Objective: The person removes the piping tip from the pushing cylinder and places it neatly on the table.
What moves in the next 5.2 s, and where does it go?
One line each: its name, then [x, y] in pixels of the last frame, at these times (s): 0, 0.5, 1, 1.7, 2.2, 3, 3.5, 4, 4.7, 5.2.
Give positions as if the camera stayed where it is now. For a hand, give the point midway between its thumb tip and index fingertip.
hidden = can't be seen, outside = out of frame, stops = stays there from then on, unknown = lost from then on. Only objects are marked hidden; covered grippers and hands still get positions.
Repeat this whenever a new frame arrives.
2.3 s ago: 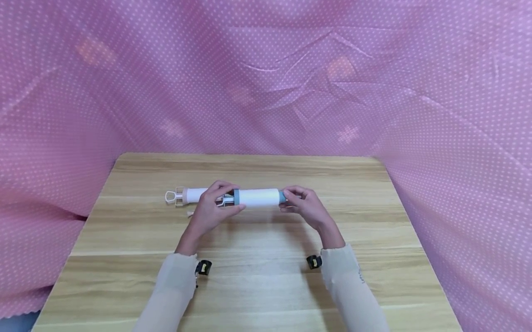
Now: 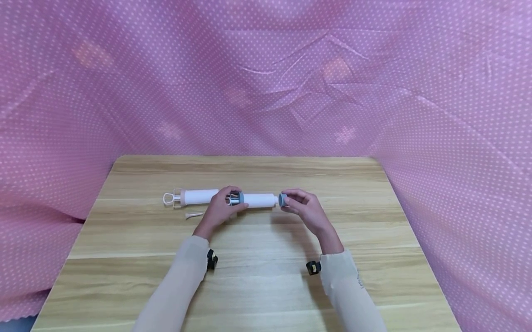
blue coupler ring: [283, 200] [282, 200] [281, 200] [279, 198] [272, 194] [263, 190] [259, 188] stops
left hand: [241, 197] [242, 200] [243, 200] [242, 191] [248, 183] [259, 190] [255, 189] [251, 187] stops
right hand: [280, 197] [279, 197] [279, 197] [276, 195] [269, 190] [260, 188] stops

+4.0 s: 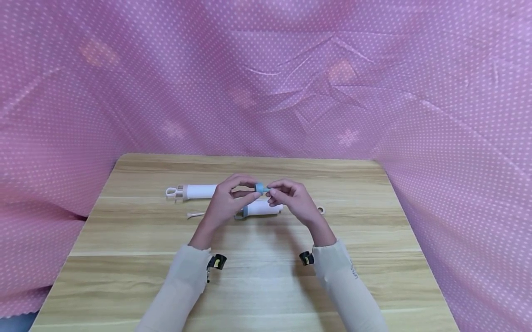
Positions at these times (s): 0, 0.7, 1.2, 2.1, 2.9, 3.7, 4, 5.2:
blue coupler ring: [260, 188] [259, 187] [260, 189] [261, 189] [258, 186] [258, 189] [259, 190] [285, 190]
blue piping tip: [269, 189] [268, 187] [267, 189] [254, 189] [249, 188] [249, 190] [249, 191] [216, 194]
left hand: [254, 188] [253, 187] [254, 188] [255, 188] [251, 186] [251, 189] [250, 189] [210, 192]
right hand: [265, 190] [268, 186] [266, 188] [262, 189] [256, 185] [254, 187] [256, 188] [281, 188]

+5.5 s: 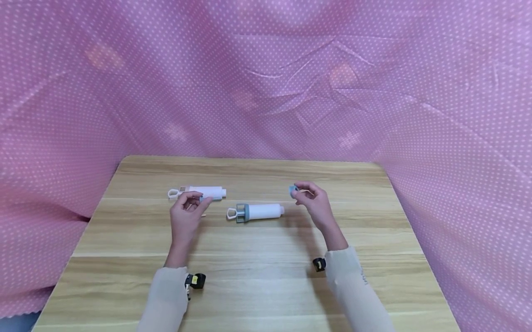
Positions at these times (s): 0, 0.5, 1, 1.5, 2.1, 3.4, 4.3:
blue coupler ring: [293, 191] [302, 192] [307, 193] [315, 193] [317, 199] [316, 204] [315, 203]
blue piping tip: [205, 198] [198, 205] [195, 212] [195, 216] [194, 215] [197, 211] [197, 212]
left hand: [203, 197] [193, 204] [186, 210] [184, 212] [184, 211] [188, 207] [188, 206]
right hand: [289, 188] [297, 188] [302, 190] [309, 190] [311, 196] [309, 203] [310, 201]

